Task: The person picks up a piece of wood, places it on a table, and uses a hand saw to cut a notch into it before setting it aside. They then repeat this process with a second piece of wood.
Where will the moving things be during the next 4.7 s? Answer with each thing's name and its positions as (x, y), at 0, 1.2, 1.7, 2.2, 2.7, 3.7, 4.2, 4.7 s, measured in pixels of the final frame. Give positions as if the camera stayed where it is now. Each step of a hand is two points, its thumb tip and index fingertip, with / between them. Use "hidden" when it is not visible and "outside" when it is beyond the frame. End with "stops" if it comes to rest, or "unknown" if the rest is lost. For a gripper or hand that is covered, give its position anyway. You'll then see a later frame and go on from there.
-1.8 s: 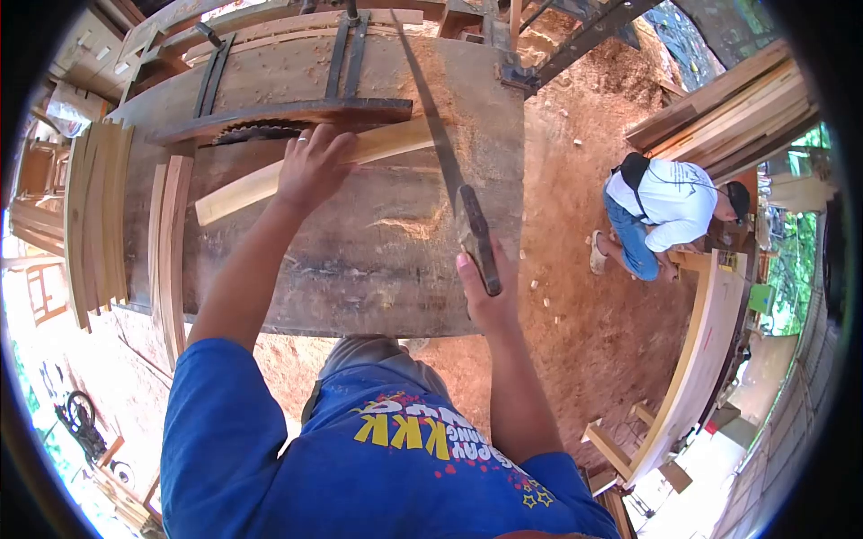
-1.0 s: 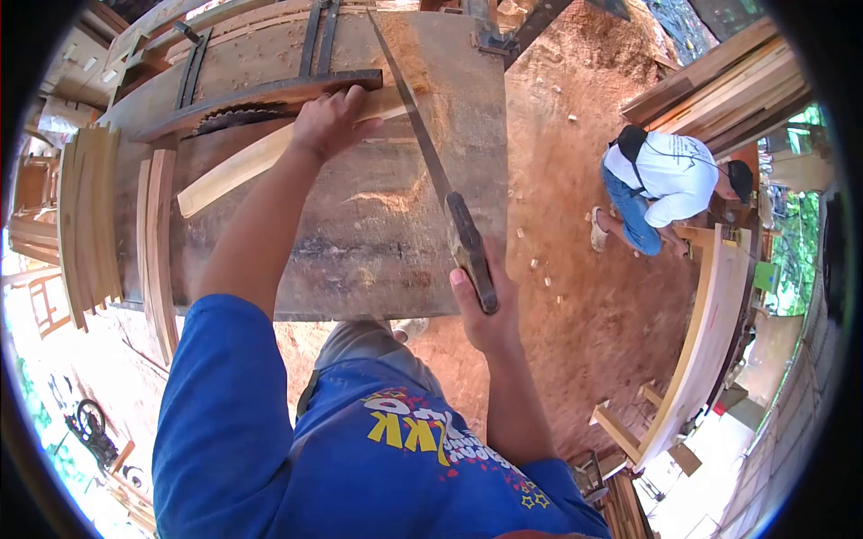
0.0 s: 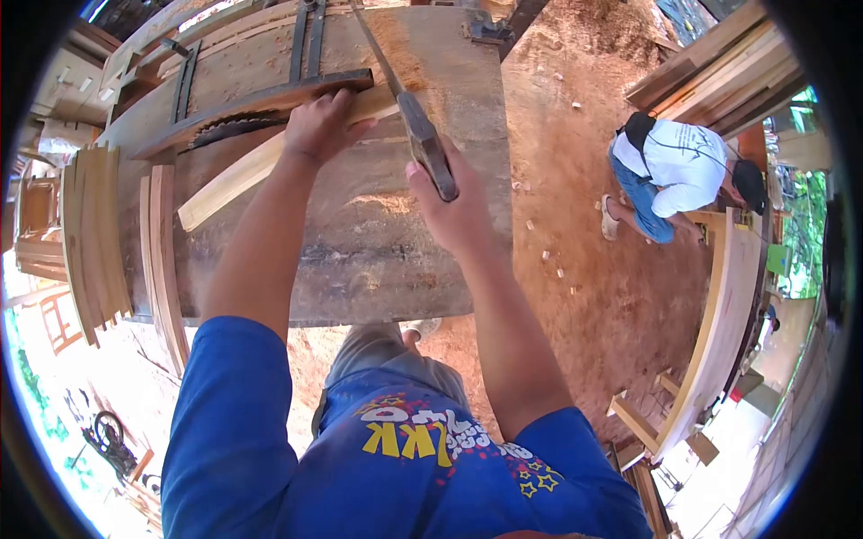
hand saw: (402, 100) (460, 247) (402, 97) (464, 261) (408, 108) (416, 126) (449, 220) (429, 166)
right hand: (411, 170)/(429, 143) (480, 366)/(497, 327) (411, 166)/(430, 137) (483, 387)/(503, 346) (418, 184)/(434, 155) (428, 207)/(446, 172) (465, 323)/(481, 285) (435, 247)/(454, 210)

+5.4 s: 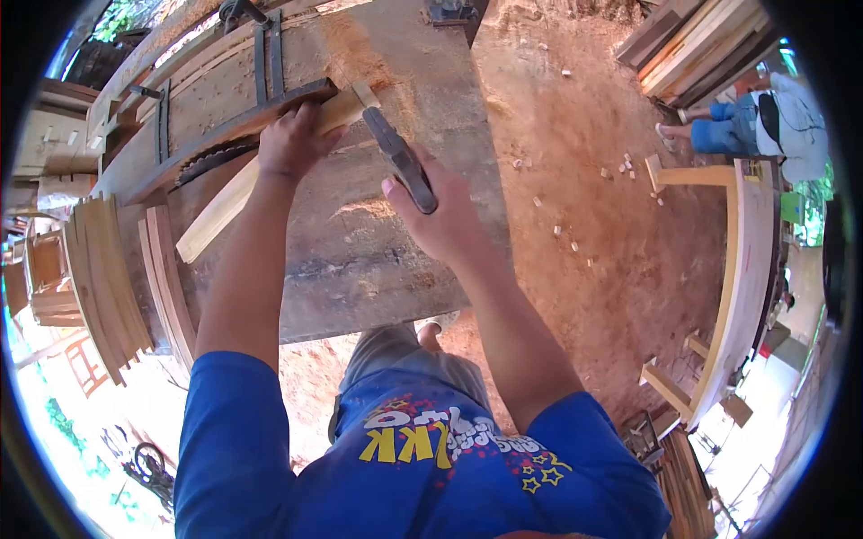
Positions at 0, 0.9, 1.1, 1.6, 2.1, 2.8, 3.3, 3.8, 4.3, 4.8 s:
hand saw: (369, 113) (378, 125) (375, 117) (469, 257) (392, 132) (425, 185) (484, 285) (402, 144) (402, 147) (378, 139)
right hand: (390, 186)/(405, 153) (400, 202)/(416, 162) (399, 195)/(414, 158) (504, 373)/(521, 330) (419, 209)/(434, 171) (453, 268)/(462, 223) (505, 370)/(516, 327) (424, 227)/(443, 183) (426, 234)/(441, 194) (411, 228)/(430, 185)

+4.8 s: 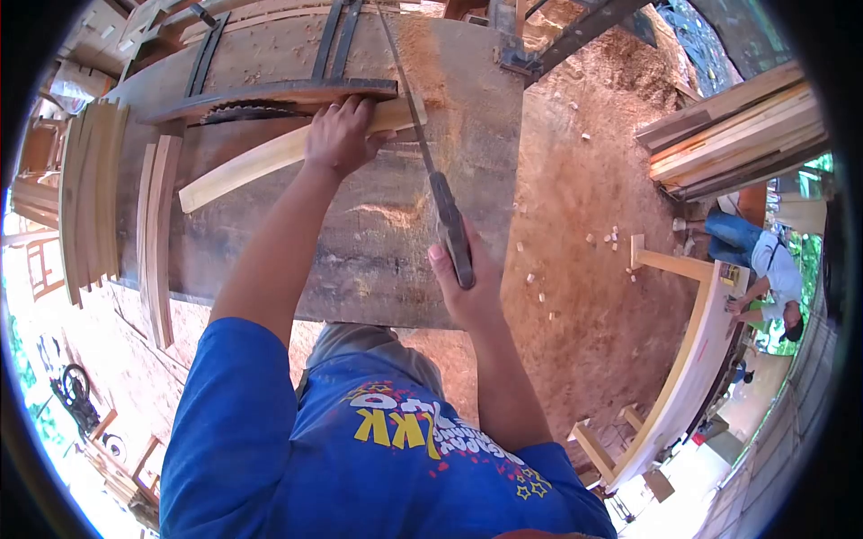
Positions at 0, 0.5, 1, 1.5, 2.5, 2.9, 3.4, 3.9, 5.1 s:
hand saw: (427, 159) (452, 264) (436, 172) (455, 277) (443, 210) (440, 200) (442, 211) (492, 318) (445, 313)
pale yellow wood piece: (298, 146) (302, 154) (317, 147) (312, 148) (324, 141) (321, 136) (305, 140) (285, 209) (173, 302)
left hand: (389, 135)/(367, 107) (392, 133)/(369, 104) (392, 133)/(371, 104) (391, 132)/(371, 102) (389, 131)/(366, 104) (391, 134)/(366, 104) (392, 133)/(368, 105) (383, 205)/(378, 167) (208, 295)/(206, 276)
right hand: (433, 249)/(457, 216) (458, 377)/(481, 345) (435, 247)/(451, 218) (463, 375)/(485, 342) (450, 304)/(470, 268) (451, 289)/(471, 250) (453, 322)/(469, 292) (460, 415)/(477, 392) (438, 411)/(418, 425)

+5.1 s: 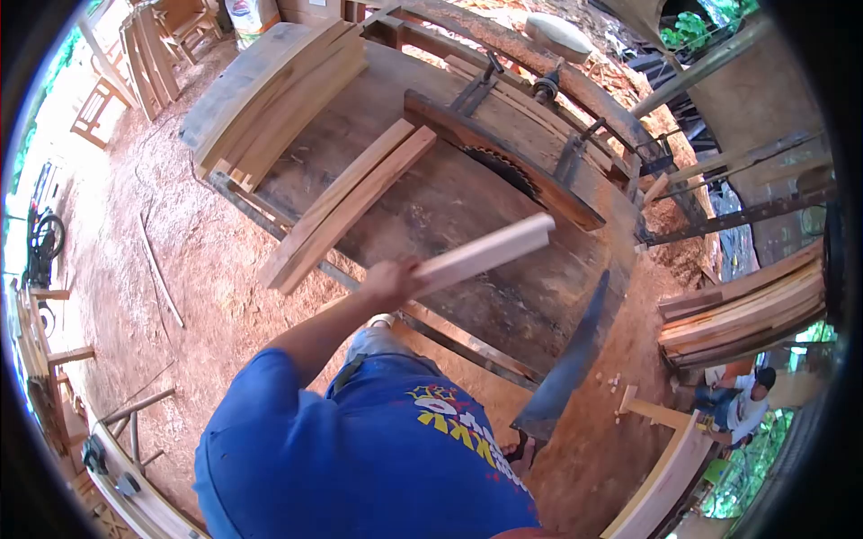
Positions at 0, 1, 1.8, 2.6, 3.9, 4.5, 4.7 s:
hand saw: (572, 367) (566, 358) (561, 375) (571, 395) (597, 393) (590, 377) (592, 379)
pale yellow wood piece: (452, 265) (307, 130) (327, 123) stops
pinkish wood piece: (356, 208) (356, 208) (356, 201) (515, 288) (495, 307) (536, 243) (537, 231)
left hand: (426, 279)/(417, 262) (326, 132)/(324, 121) (377, 161)/(357, 165) (515, 289)/(506, 269) (485, 317)/(501, 293) (542, 255)/(549, 230) (544, 243)/(550, 218)
right hand: (535, 440)/(516, 450) (528, 433)/(506, 440) (526, 435)/(518, 435) (547, 442)/(538, 444) (571, 445)/(562, 451) (557, 436)/(552, 438) (563, 437)/(557, 437)

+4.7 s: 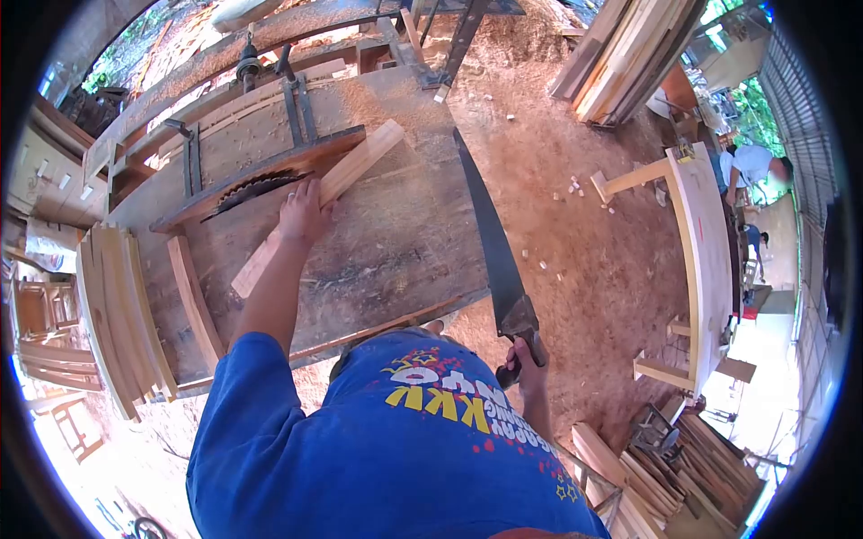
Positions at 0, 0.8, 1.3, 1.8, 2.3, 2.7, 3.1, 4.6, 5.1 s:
hand saw: (499, 263) (506, 270) (506, 271) (495, 248) (457, 178) (456, 185) (475, 214) (450, 171) (477, 216)
pinkish wood piece: (316, 203) (313, 194) (323, 184) (302, 198) (314, 191) stops
left hand: (332, 204)/(315, 180) (331, 185)/(320, 158) (385, 132)/(373, 131) (379, 127)/(369, 132) stops
right hand: (518, 340)/(515, 343) (514, 344)/(523, 326) (513, 348)/(522, 324) (510, 341)/(521, 314) (496, 244)/(497, 220) (490, 242)/(491, 216) (526, 283)/(525, 255) (480, 220)/(477, 198) (526, 283)/(525, 255)

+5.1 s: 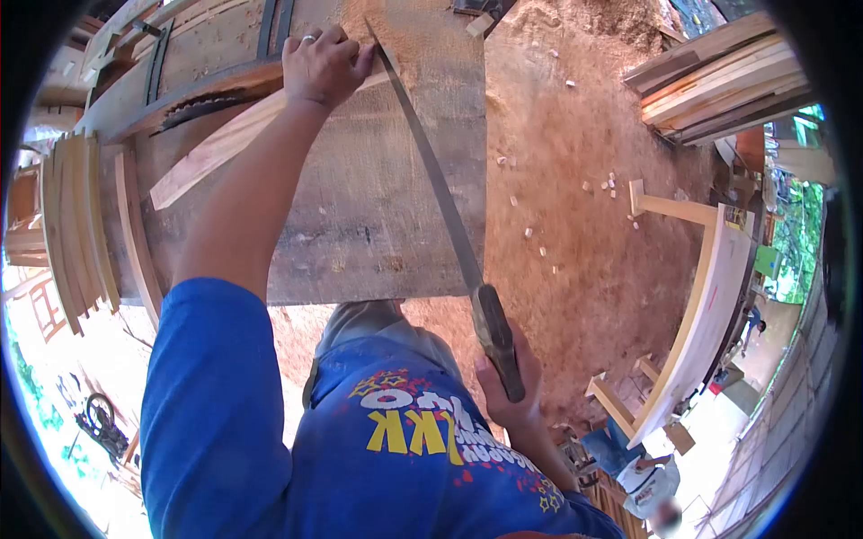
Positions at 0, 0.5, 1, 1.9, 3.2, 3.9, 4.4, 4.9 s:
hand saw: (454, 226) (399, 84) (455, 236) (379, 79) (389, 103) (393, 111) (415, 194) (429, 242)
left hand: (370, 49)/(347, 60) (372, 51)/(349, 60) (369, 53)/(349, 58) (294, 116)/(284, 86) (347, 95)/(327, 75) (350, 86)/(362, 61) stops
right hand: (480, 351)/(497, 310) (411, 162)/(428, 132) (475, 367)/(495, 326) (387, 172)/(407, 140) (395, 193)/(418, 155) (399, 196)/(420, 157) (429, 306)/(450, 263) (440, 369)/(461, 330)

